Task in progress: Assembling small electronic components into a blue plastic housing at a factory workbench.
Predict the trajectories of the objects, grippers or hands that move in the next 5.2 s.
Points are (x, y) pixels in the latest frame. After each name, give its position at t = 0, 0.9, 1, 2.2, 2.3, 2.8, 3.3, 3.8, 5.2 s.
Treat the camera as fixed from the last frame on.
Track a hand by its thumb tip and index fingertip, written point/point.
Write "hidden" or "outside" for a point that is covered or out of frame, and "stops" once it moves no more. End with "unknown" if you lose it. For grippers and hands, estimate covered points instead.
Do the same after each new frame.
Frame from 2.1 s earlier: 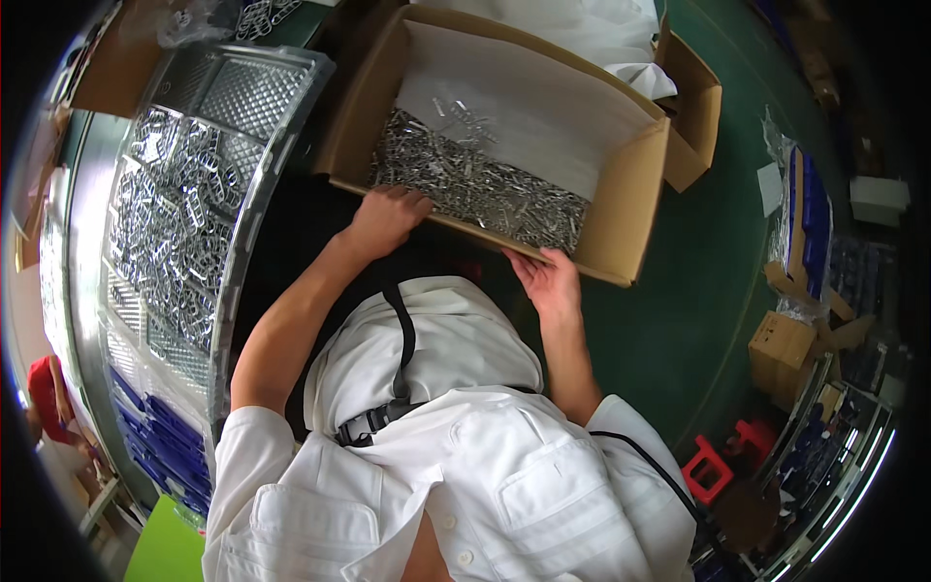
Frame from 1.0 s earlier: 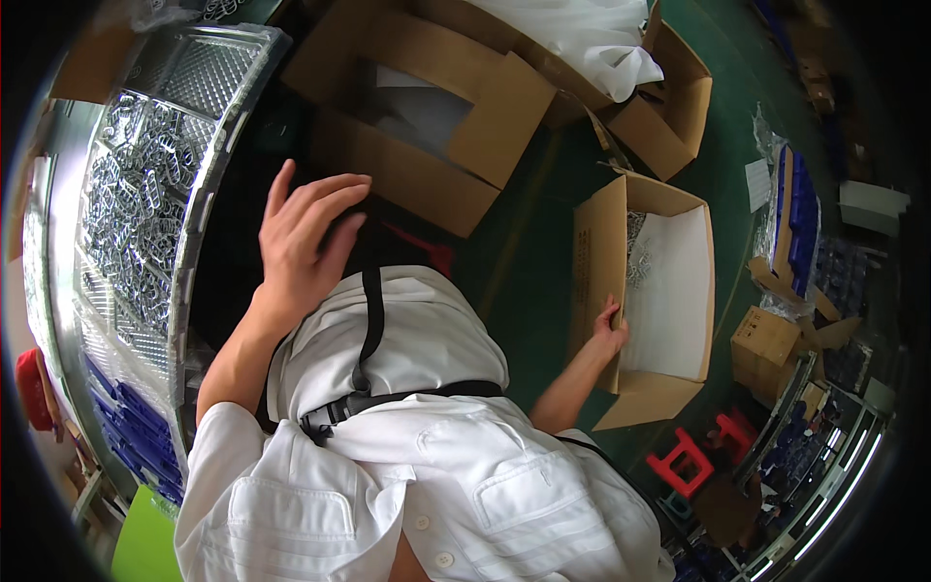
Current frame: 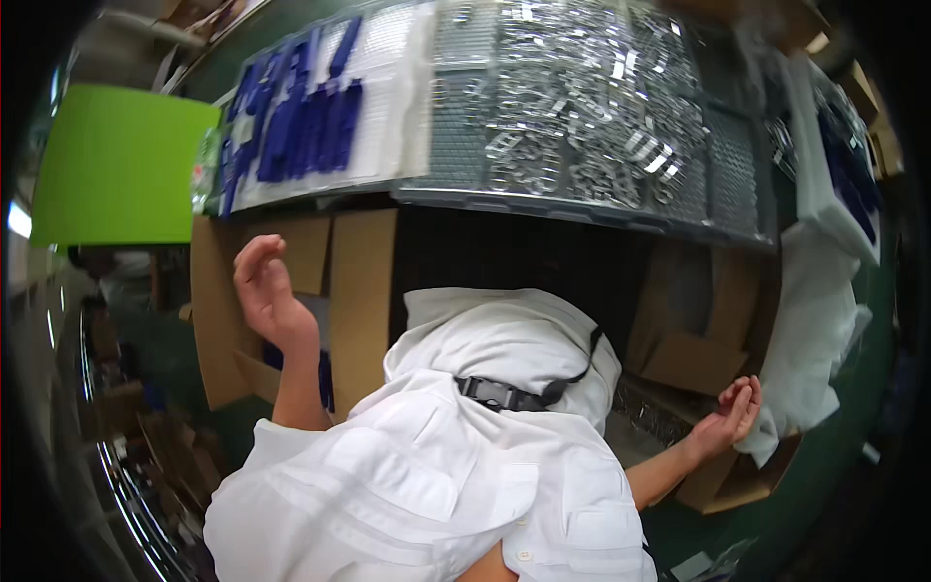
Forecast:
blue plastic housing: hidden hidden hidden (409, 138) (435, 133) (503, 127) (525, 126) (579, 68) (579, 137)
chrome oval insert: hidden hidden hidden hidden hidden hidden (670, 97) (614, 111) (575, 136)
left hand: (263, 262)/(256, 242) (311, 390)/(300, 384) (310, 375)/(297, 367) (376, 140)/(431, 131) (403, 130)/(457, 122) (465, 116)/(519, 118) (493, 115)/(546, 122) (599, 107)/(593, 84) (562, 178)/(584, 150)
right hand: (748, 390)/(751, 376) (671, 108)/(671, 94) (668, 108)/(667, 93) (685, 108)/(681, 92) (690, 117)/(687, 109) (654, 99)/(652, 78) (675, 95)/(674, 92) (630, 133)/(622, 98) (599, 141)/(603, 117)

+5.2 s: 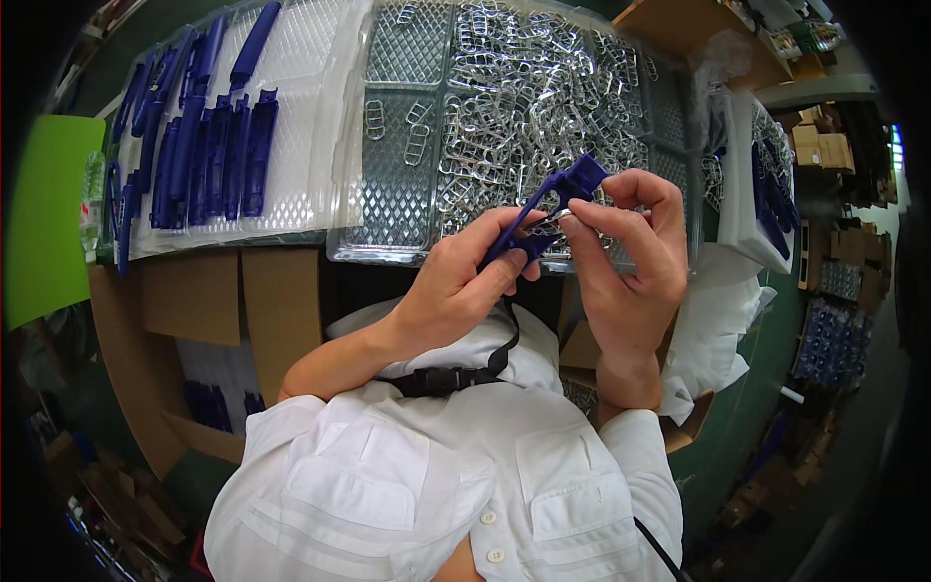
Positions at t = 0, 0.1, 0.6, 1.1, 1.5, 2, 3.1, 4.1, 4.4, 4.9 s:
blue plastic housing: (541, 215) (539, 216) (533, 220) (542, 233) (545, 236) (537, 242) (550, 245) (538, 264) (537, 259) (530, 256)
chrome oval insert: (544, 224) (538, 229) (524, 233) (533, 241) (538, 244) (527, 253) hidden (562, 262) (560, 257) (560, 244)
left hand: (519, 254)/(538, 218) (516, 254)/(536, 219) (509, 260)/(531, 233) (517, 271)/(540, 244) (519, 274)/(541, 247) (511, 275)/(529, 250) (520, 277)/(544, 255) (527, 314)/(527, 241) (526, 311)/(524, 239) (528, 344)/(515, 245)
right hand: (567, 228)/(580, 210) (568, 222)/(578, 207) (548, 221)/(556, 214) (559, 225)/(570, 222) (568, 227)/(574, 224) (547, 237)/(561, 233) (573, 240)/(590, 213) (602, 263)/(577, 180) (602, 256)/(577, 171) (600, 220)/(554, 154)

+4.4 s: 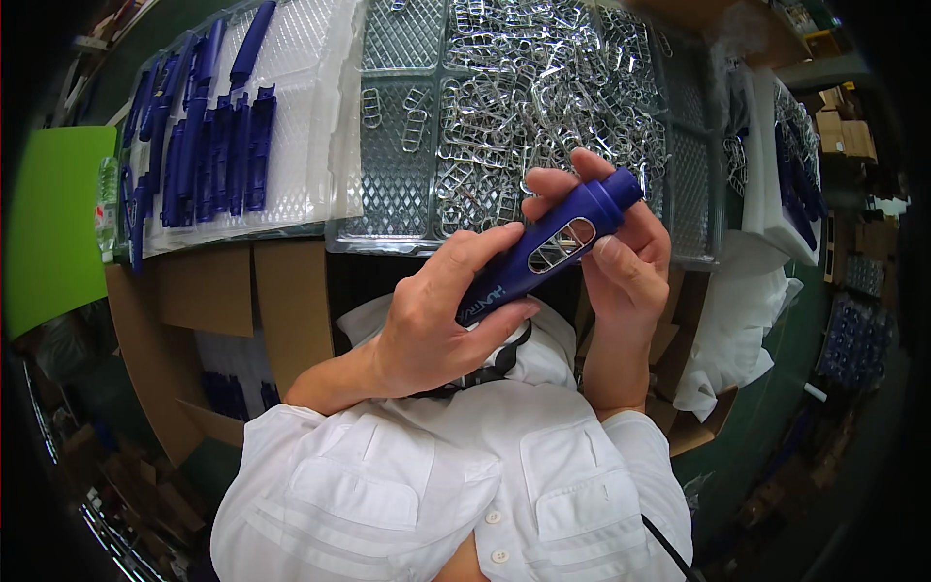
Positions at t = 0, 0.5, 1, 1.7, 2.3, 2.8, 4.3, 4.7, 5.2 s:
blue plastic housing: (550, 247) (544, 243) (449, 140) outside stops
blue plastic housing: hidden hidden hidden hidden hidden hidden (551, 323) (528, 312) (528, 290)
chrome oval insert: (561, 244) (562, 231) (457, 109) hidden hidden hidden hidden hidden hidden
chrome oval insert: hidden hidden hidden hidden hidden hidden (582, 286) (542, 275) (530, 266)
left hand: (527, 304)/(520, 225) (530, 339)/(511, 232) (422, 220)/(393, 129) outside (282, 397)/(275, 395) (287, 416)/(271, 412) (514, 320)/(561, 254) (502, 311)/(547, 257) (506, 300)/(537, 251)
right hand: (607, 244)/(579, 149) (604, 202)/(555, 132) (591, 197)/(601, 124) (635, 222)/(640, 197) (616, 108)/(617, 95) (646, 119)/(648, 102) (609, 276)/(626, 266) (577, 255)/(591, 257) (557, 243)/(572, 236)

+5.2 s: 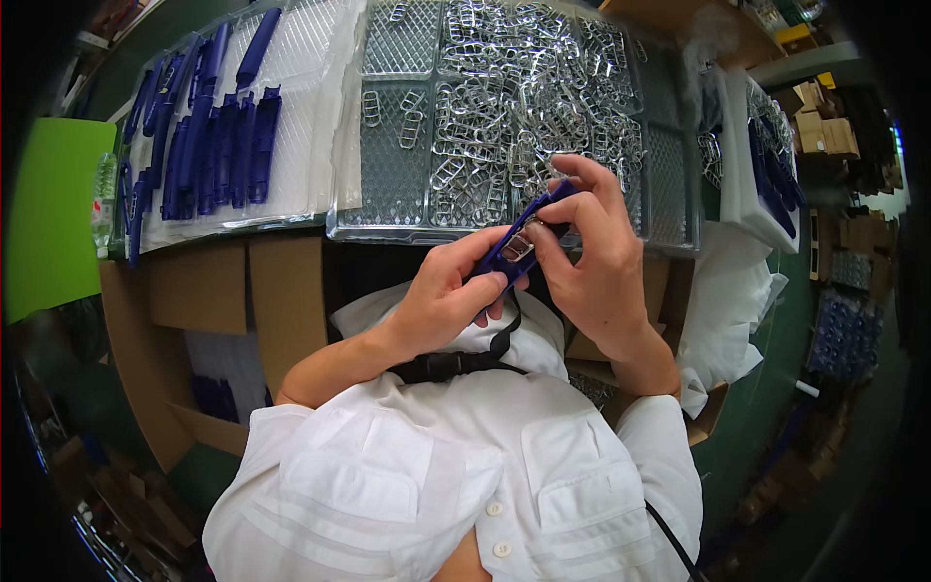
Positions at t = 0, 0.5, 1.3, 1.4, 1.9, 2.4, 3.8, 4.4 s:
blue plastic housing: (521, 244) (518, 240) (526, 232) (530, 238) (536, 251) (539, 221) outside outside
chrome oval insert: (519, 244) (535, 253) (567, 270) (557, 272) (485, 240) (444, 194) hidden hidden
left hand: (498, 280)/(525, 235) (522, 248)/(532, 259) (501, 310)/(505, 247) (494, 314)/(497, 255) (448, 304)/(424, 236) (426, 268)/(396, 199) outside (244, 389)/(228, 389)
right hand: (543, 224)/(556, 215) (539, 237)/(544, 211) (607, 316)/(594, 179) (595, 309)/(583, 179) (515, 258)/(501, 149) (465, 200)/(462, 95) (604, 187)/(616, 154) (636, 133)/(636, 118)

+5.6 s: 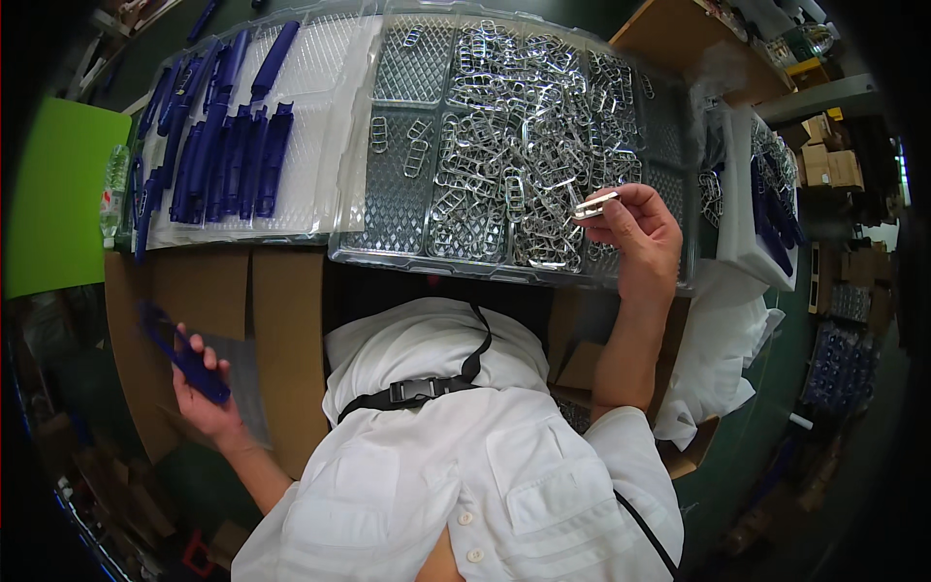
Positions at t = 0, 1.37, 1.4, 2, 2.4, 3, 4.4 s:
blue plastic housing: (185, 356) (524, 263) (523, 262) (522, 248) (517, 232) (527, 280) outside
chrome oval insert: (595, 207) (509, 279) (509, 278) (523, 259) (532, 269) (546, 288) hidden
left hand: (171, 362)/(181, 324) (491, 299)/(516, 268) (491, 297)/(515, 267) (513, 274)/(523, 283) (509, 257)/(512, 264) (503, 325)/(512, 268) outside
right hand: (612, 199)/(608, 192) (537, 266)/(548, 267) (536, 266)/(547, 267) (532, 260)/(541, 234) (519, 238)/(528, 223) (571, 276)/(564, 232) (610, 255)/(614, 235)

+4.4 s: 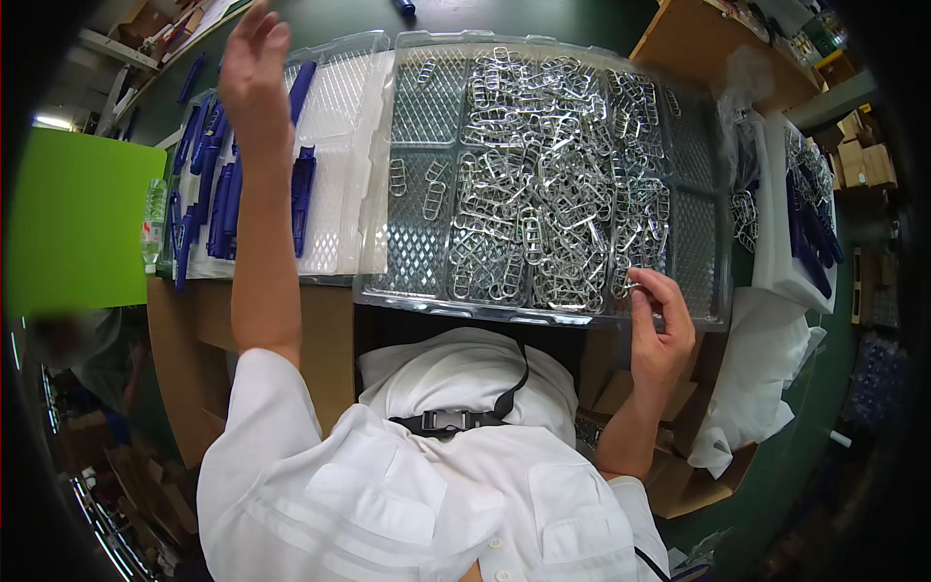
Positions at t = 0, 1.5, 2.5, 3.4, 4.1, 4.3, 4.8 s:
blue plastic housing: hidden (249, 435) (509, 350) (509, 327) (535, 331) (537, 318) (540, 334)
chrome oval insert: hidden hidden (507, 352) (499, 338) (522, 329) (528, 326) hidden
left hand: (278, 26)/(265, 5) (252, 432)/(244, 435) (473, 357)/(523, 338) (490, 353)/(510, 327) (520, 339)/(525, 352) (521, 331)/(525, 338) (526, 351)/(529, 351)
right hand: (637, 294)/(640, 274) (651, 229)/(652, 214) (535, 339)/(539, 332) (528, 316)/(542, 314) (536, 329)/(544, 307) (542, 315)/(552, 295) (540, 336)/(541, 324)

